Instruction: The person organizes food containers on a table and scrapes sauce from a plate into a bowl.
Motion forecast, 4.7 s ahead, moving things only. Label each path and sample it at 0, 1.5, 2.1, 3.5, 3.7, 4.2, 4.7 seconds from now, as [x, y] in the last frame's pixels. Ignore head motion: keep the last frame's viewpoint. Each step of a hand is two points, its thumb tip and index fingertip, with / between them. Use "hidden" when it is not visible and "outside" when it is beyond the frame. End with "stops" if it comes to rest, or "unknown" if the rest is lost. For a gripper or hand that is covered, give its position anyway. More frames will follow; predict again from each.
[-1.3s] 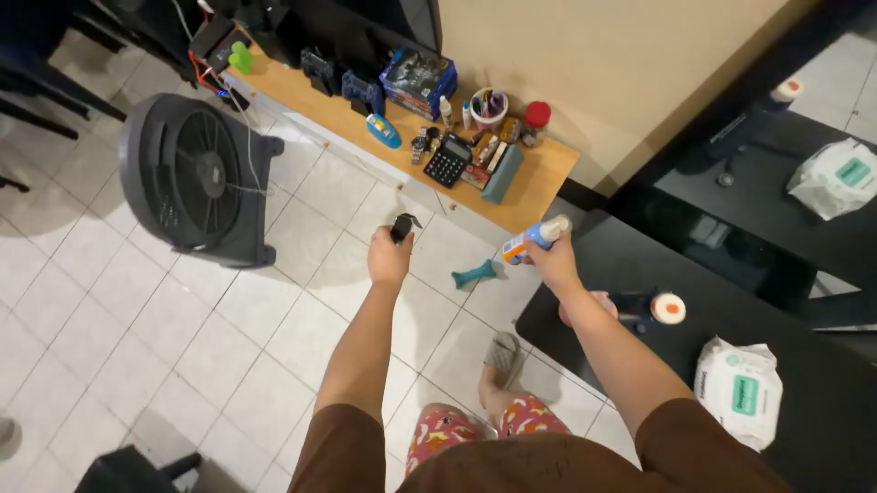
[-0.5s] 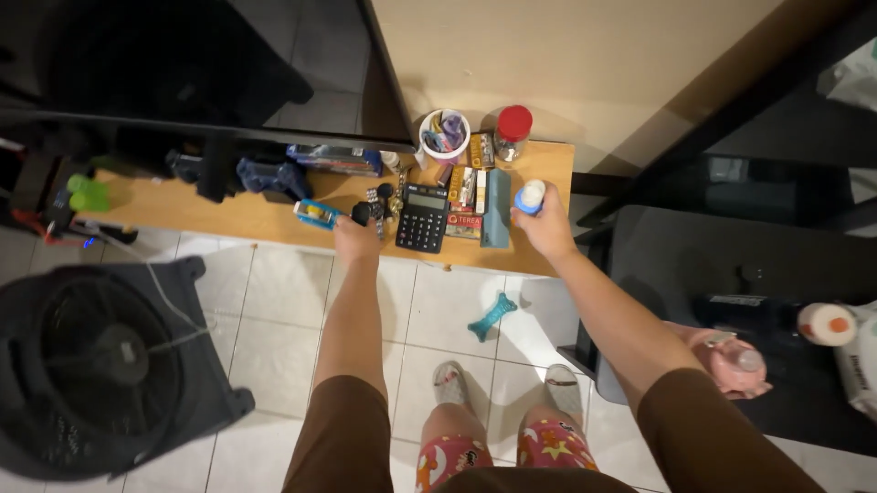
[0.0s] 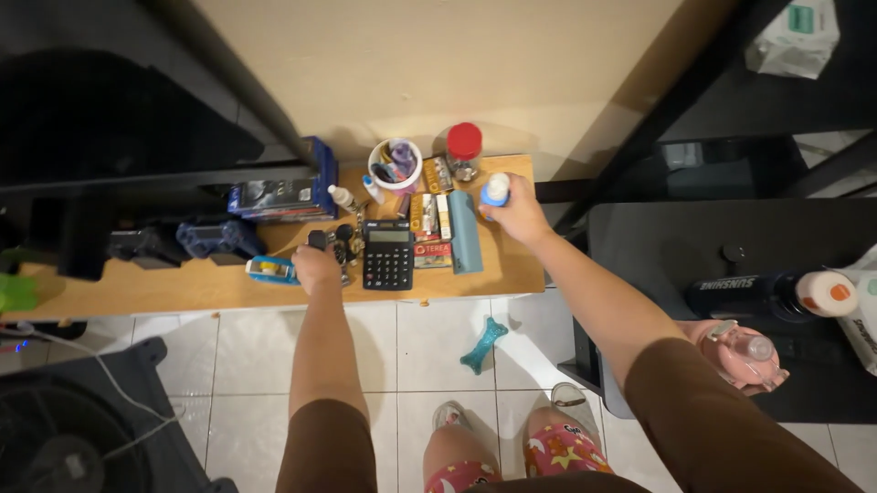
black remote control: hidden hidden [846, 335] [430, 319] [449, 299] [503, 242] [513, 223]
small black round charger with cable: hidden [782, 243] [795, 248] [491, 227] [480, 226] [486, 215] [486, 215]
left hand: [330, 245]/[309, 251] [773, 345]/[768, 332] [786, 358]/[771, 342] [425, 358]/[427, 355] [446, 336]/[442, 333] [502, 272]/[481, 269] [523, 250]/[489, 256]
right hand: [481, 207]/[499, 176] [799, 256]/[796, 243] [790, 234]/[793, 228] [494, 244]/[497, 225] [486, 245]/[489, 220] [505, 282]/[511, 266] [658, 295]/[648, 270]

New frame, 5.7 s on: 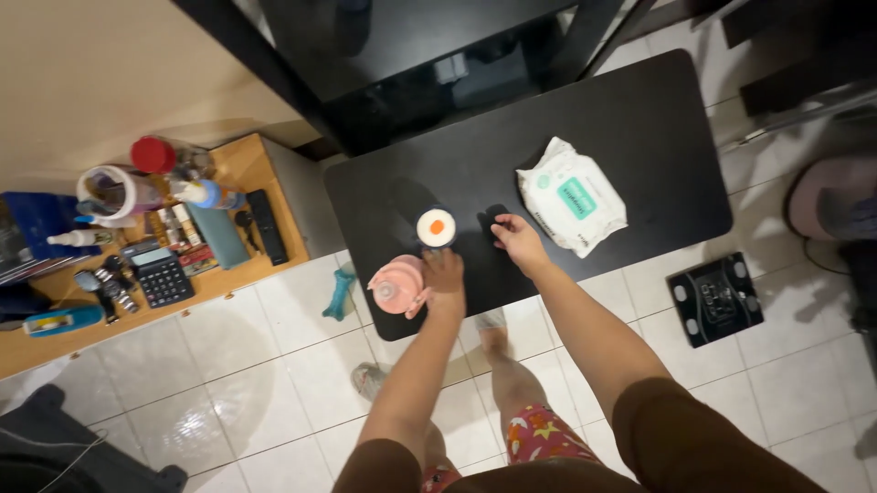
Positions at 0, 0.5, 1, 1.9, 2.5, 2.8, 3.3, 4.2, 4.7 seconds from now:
small yellow and white box: [434, 256] [333, 285] [216, 319] [187, 262] [180, 266] [180, 266] [178, 276] [175, 295] [189, 294]
small red box: [197, 259] [197, 259] [197, 259] hidden hidden hidden hidden hidden [217, 300]
bunch of small gold and white packs: [177, 227] [177, 227] [177, 227] [177, 227] [177, 227] [177, 227] [177, 227] [167, 220] [150, 181]
left hand: [455, 276]/[453, 251] [471, 349]/[455, 314] [219, 332]/[198, 308] [205, 268]/[174, 273] [268, 318]/[247, 307] [182, 310]/[170, 300] [177, 255]/[159, 234] [166, 244]/[141, 234] [168, 210]/[144, 195]
right hand: [493, 230]/[497, 221] [486, 332]/[490, 339] [320, 339]/[319, 345] [285, 322]/[279, 321] [285, 300]/[293, 297] [218, 308]/[217, 290] [197, 281]/[188, 263] [193, 301]/[179, 289] [206, 308]/[204, 293]

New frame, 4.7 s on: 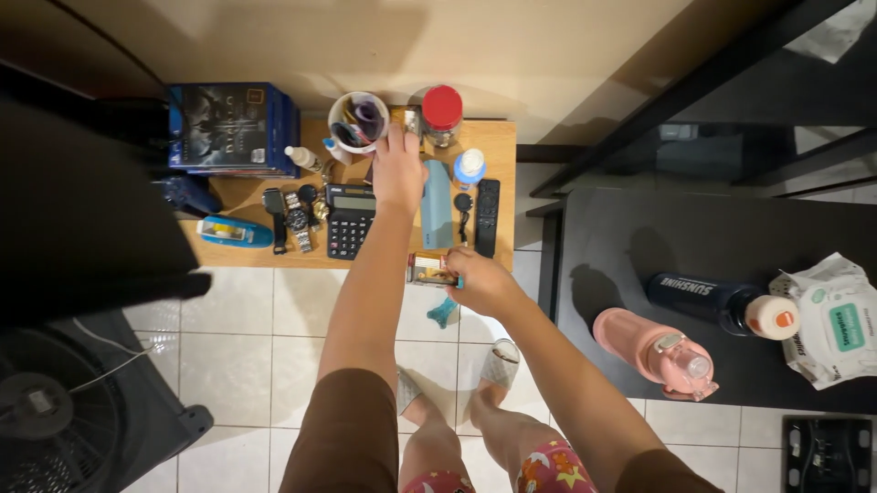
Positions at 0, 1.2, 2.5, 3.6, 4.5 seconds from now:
small yellow and white box: [430, 267] [405, 102] [402, 120] hidden hidden
small red box: [430, 279] hidden [402, 141] hidden hidden
green and yellow cigarette pack: hidden hidden [403, 175] [400, 103] [400, 103]
left hand: [419, 164]/[410, 140] [422, 191]/[403, 167] [393, 193]/[381, 177] [386, 148]/[375, 140] [401, 159]/[389, 144]
right hand: [447, 291]/[453, 274] [380, 140]/[406, 122] [400, 195]/[400, 209] [417, 179]/[414, 169] [404, 173]/[414, 144]

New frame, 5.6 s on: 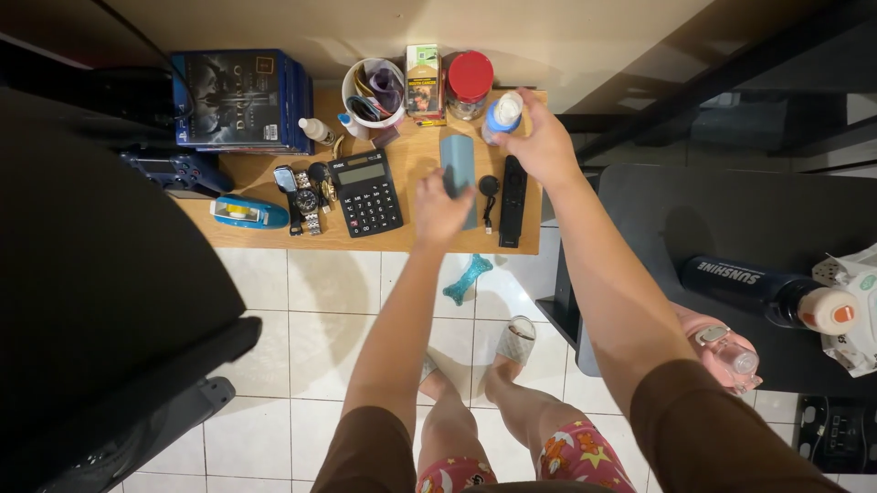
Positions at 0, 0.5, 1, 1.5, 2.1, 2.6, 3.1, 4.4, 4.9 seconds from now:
black calculator: [366, 193] [372, 188] [384, 188] stops
pink water bottle: [721, 349] [721, 349] [721, 349] [738, 330] [731, 310] [667, 299] outside outside outside
navy water bottle with white cap: [767, 293] [767, 293] [767, 293] [767, 293] [770, 277] [784, 360] hidden hidden hidden
white pack of wet wipes: [850, 304] [850, 304] [850, 304] [850, 304] [850, 304] [850, 304] [850, 304] [828, 291] [764, 281]
left hand: [467, 185]/[439, 169] [425, 194]/[370, 176] [446, 224]/[404, 193] [738, 372]/[708, 304] [761, 331]/[710, 287] [699, 316]/[637, 286] outside outside outside
right hand: [495, 139]/[522, 88] [460, 246]/[458, 229] [534, 331]/[522, 324] outside [824, 319]/[850, 241] outside unknown

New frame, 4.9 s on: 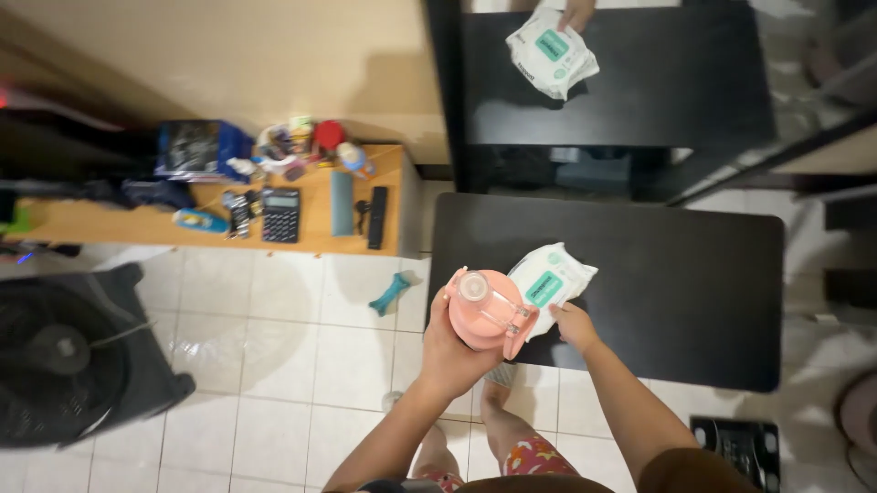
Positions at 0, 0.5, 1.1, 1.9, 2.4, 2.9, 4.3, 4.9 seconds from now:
pink water bottle: [486, 310] [337, 377] [189, 416] [235, 308] [237, 303] [230, 313] [238, 327] [179, 335]
white pack of wet wipes: [548, 286] [412, 301] [309, 247] [310, 212] [315, 213] [317, 208] [306, 203] [312, 211]
left hand: [509, 340]/[458, 274] [364, 400]/[302, 353] [215, 428]/[162, 400] [256, 311]/[213, 299] [260, 303]/[212, 297] [253, 313]/[206, 305] [262, 332]/[217, 314] [202, 349]/[146, 321]
right hand: [550, 304]/[549, 314] [431, 315]/[432, 326] [319, 250]/[324, 259] [324, 212]/[323, 223] [326, 216]/[324, 224] [329, 208]/[327, 212] [303, 229]/[302, 212] [293, 266]/[295, 270]

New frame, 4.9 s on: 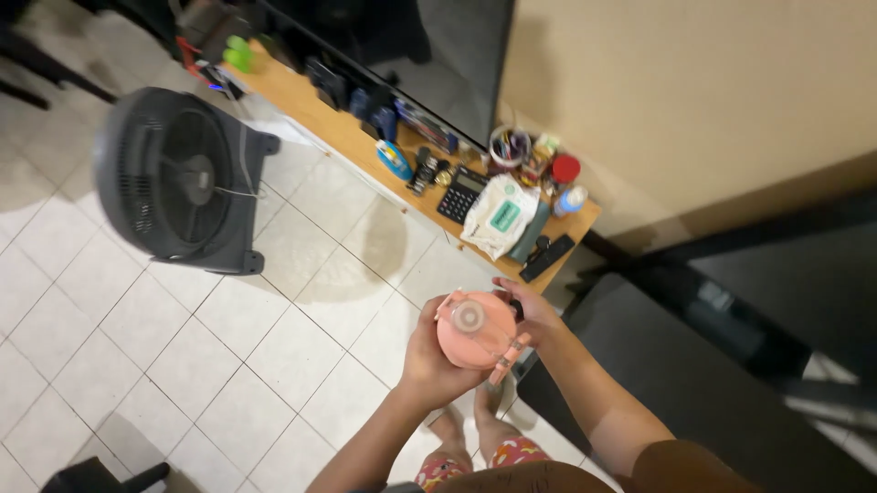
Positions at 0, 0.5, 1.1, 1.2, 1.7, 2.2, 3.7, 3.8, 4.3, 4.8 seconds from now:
pink water bottle: [478, 330] outside outside outside outside outside hidden hidden hidden hidden
left hand: [501, 361]/[451, 296] outside/[292, 440] outside outside outside outside unknown
right hand: [504, 282]/[497, 283] [414, 333]/[381, 344] outside outside outside outside unknown

